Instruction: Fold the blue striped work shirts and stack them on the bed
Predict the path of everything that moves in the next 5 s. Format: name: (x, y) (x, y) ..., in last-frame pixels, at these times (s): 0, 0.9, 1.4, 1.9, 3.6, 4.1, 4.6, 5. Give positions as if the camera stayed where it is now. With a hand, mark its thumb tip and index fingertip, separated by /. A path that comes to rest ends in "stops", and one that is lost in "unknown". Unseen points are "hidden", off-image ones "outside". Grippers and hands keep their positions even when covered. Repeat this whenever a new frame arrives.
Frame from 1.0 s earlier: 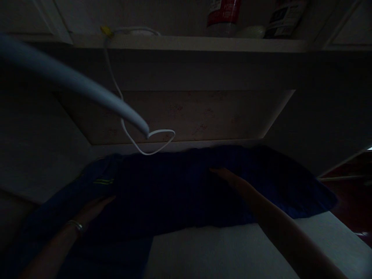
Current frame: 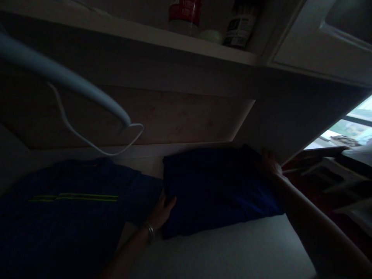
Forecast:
navy work shirt with wide yellow stripes: (218, 190) (229, 196) stops
blue short-sleeved shirt with thin yellow stripes: (64, 221) (64, 221) outside outside (136, 239) (132, 244) (136, 240) (138, 242)
left hand: (177, 194)/(176, 193) outside unknown
right hand: (254, 159)/(263, 149) (169, 189)/(169, 185) (156, 180)/(158, 180) (203, 136)/(204, 135) (175, 196)/(174, 189) (175, 195)/(174, 187) (174, 200)/(173, 189) (174, 200)/(174, 189)

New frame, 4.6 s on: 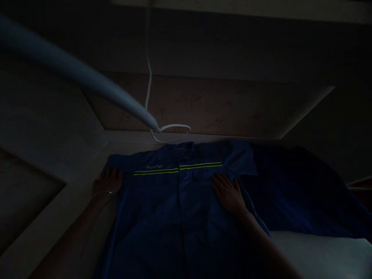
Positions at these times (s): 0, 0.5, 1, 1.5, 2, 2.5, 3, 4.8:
blue short-sleeved shirt with thin yellow stripes: (180, 213) (181, 215) (177, 215) (178, 215) (181, 211) (189, 211) hidden hidden
left hand: (120, 174)/(114, 168) (111, 180)/(104, 177) (115, 174)/(103, 182) (138, 163)/(135, 156) (155, 174)/(150, 166) (149, 179)/(149, 170) (152, 177)/(149, 168) unknown
right hand: (213, 187)/(211, 178) (214, 188)/(212, 178) (214, 187)/(211, 178) (214, 187)/(211, 178) (214, 187)/(212, 178) (253, 162)/(254, 160) unknown

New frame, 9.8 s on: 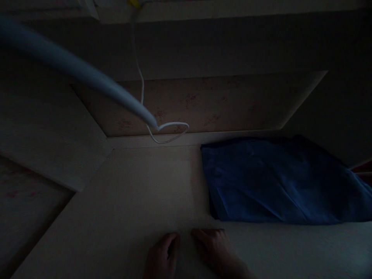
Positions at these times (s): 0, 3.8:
blue short-sleeved shirt with thin yellow stripes: (273, 182) (111, 196)
left hand: (177, 239)/(180, 238) (115, 173)/(114, 167)
right hand: (197, 238)/(193, 242) (153, 179)/(151, 169)

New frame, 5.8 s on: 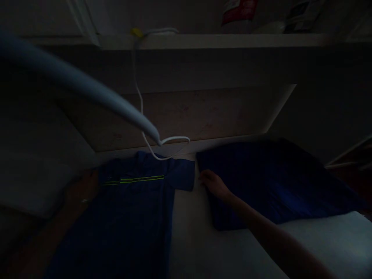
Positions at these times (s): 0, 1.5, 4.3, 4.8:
navy work shirt with wide yellow stripes: (264, 184) (264, 184) hidden (114, 225)
blue short-sleeved shirt with thin yellow stripes: (122, 217) (174, 187) stops
left hand: (106, 180)/(106, 177) outside unknown
right hand: (203, 177)/(201, 177) outside unknown

